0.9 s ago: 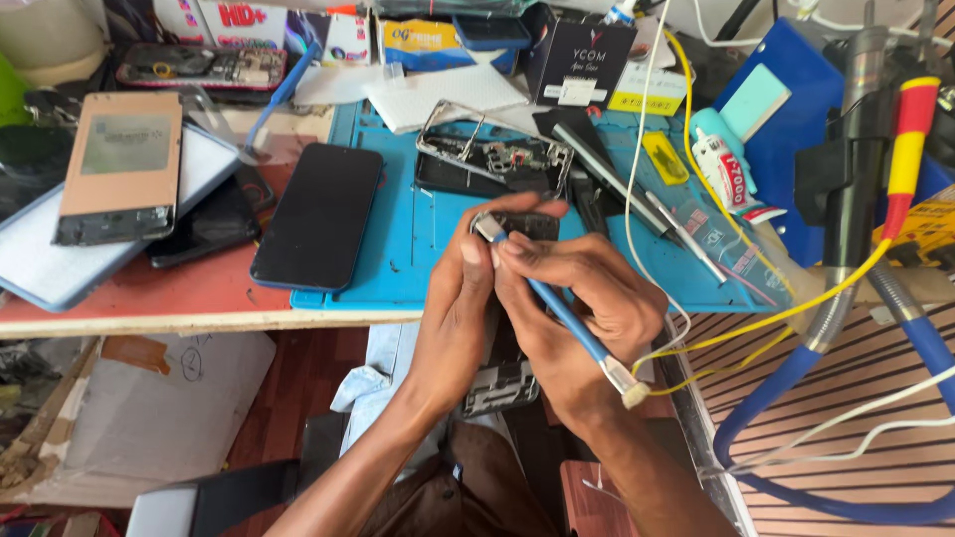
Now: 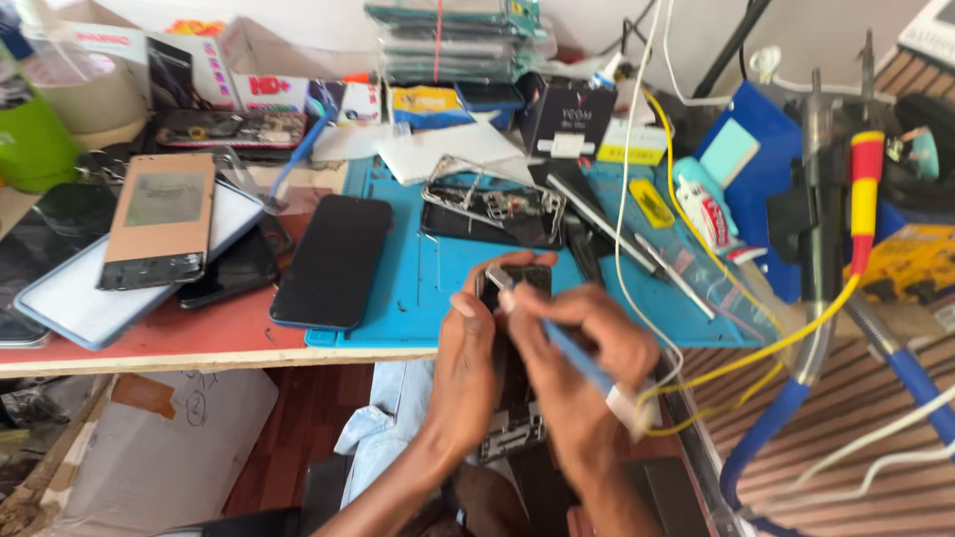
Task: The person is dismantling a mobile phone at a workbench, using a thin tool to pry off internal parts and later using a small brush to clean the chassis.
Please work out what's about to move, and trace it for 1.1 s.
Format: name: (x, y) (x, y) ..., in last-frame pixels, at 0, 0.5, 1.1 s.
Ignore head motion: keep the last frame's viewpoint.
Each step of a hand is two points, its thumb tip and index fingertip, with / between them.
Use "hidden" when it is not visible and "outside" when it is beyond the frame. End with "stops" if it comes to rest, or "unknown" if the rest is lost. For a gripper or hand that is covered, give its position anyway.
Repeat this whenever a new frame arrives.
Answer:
black phone chassis: (513, 361) (518, 370) (499, 388)
small blue-handled brush: (569, 349) (581, 349) (688, 339)
left hand: (451, 300)/(527, 260) (459, 305)/(528, 263) (395, 305)/(512, 256)
right hand: (507, 301)/(522, 289) (515, 322)/(527, 313) (631, 287)/(648, 279)

